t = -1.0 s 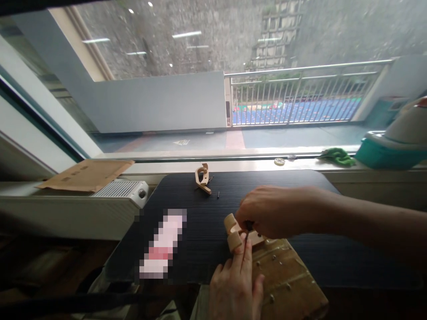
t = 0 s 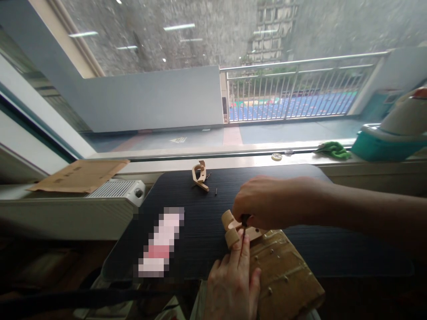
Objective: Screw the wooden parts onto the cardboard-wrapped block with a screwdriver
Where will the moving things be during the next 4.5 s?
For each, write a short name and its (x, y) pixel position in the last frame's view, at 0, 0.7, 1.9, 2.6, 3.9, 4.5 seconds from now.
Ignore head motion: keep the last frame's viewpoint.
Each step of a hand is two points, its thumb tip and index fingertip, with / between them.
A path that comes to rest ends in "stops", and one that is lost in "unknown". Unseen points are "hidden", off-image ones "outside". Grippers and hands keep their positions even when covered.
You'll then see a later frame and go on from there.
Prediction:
right hand: (256, 220)/(257, 227) (244, 222)/(250, 220) unknown

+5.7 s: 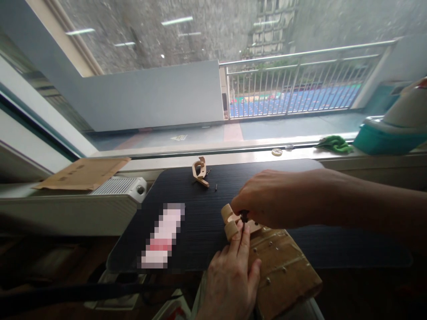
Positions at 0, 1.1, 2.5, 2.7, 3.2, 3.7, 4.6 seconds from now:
black and red screwdriver: (244, 215) (241, 206) (242, 213) (241, 216) (242, 213) (242, 214) (242, 206)
right hand: (262, 218)/(257, 223) (249, 209)/(252, 212) (254, 210)/(259, 214) (248, 210)/(256, 213) (247, 206)/(253, 212) (247, 211)/(255, 215) (249, 209)/(252, 215)

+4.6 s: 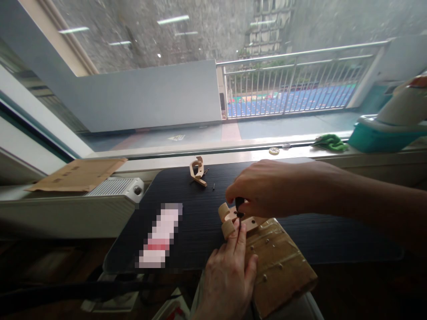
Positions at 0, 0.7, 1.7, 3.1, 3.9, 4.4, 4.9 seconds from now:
black and red screwdriver: (239, 204) (236, 197) (232, 173) stops
left hand: (248, 256)/(243, 225) (234, 223)/(240, 204) (232, 209)/(240, 193) stops
right hand: (246, 206)/(248, 213) (231, 184)/(235, 190) (232, 172)/(218, 167) (233, 168)/(223, 163) (233, 170)/(226, 169) (230, 170)/(228, 169) (231, 168)/(229, 167)

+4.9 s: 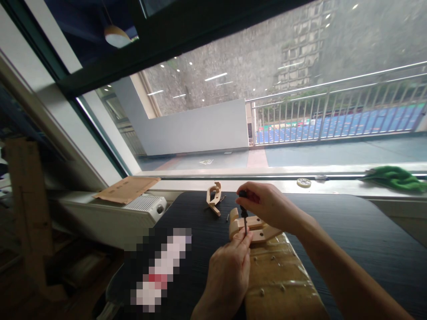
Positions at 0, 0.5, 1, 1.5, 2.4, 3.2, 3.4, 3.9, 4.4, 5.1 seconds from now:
left hand: (243, 253)/(253, 232) (244, 253)/(253, 232) (243, 253)/(254, 232) (243, 253)/(254, 232) (243, 253)/(254, 232) (244, 253)/(254, 232) (245, 253)/(254, 231) (246, 267)/(250, 241) (255, 269)/(252, 238) (256, 267)/(252, 238)
right hand: (240, 201)/(239, 199) (239, 202)/(242, 202) (239, 205)/(236, 203) (241, 204)/(237, 204) (238, 205)/(242, 205) (240, 207)/(236, 207) stops

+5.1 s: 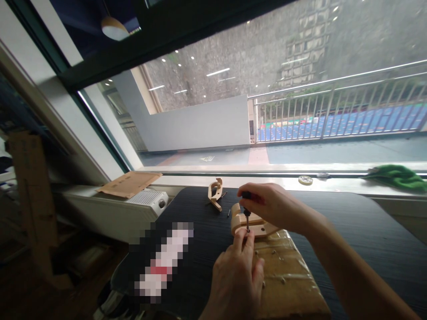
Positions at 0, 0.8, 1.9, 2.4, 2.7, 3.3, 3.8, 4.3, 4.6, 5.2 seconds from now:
right hand: (244, 202)/(241, 202) (240, 199)/(244, 201) (241, 198)/(244, 199) (243, 199)/(245, 202) (241, 198)/(239, 197) (244, 196)/(242, 196) (242, 195)/(243, 198) (242, 201)/(232, 198) (242, 200)/(234, 199) (240, 199)/(238, 205)

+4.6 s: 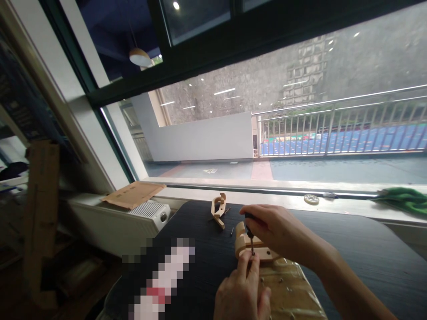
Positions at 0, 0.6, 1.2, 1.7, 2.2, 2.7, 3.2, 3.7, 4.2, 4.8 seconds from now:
right hand: (249, 219)/(240, 218) (247, 218)/(244, 224) (246, 218)/(243, 224) (247, 216)/(249, 225) (247, 219)/(243, 220) (246, 217)/(244, 216) (249, 215)/(248, 215) (248, 217)/(251, 220) stops

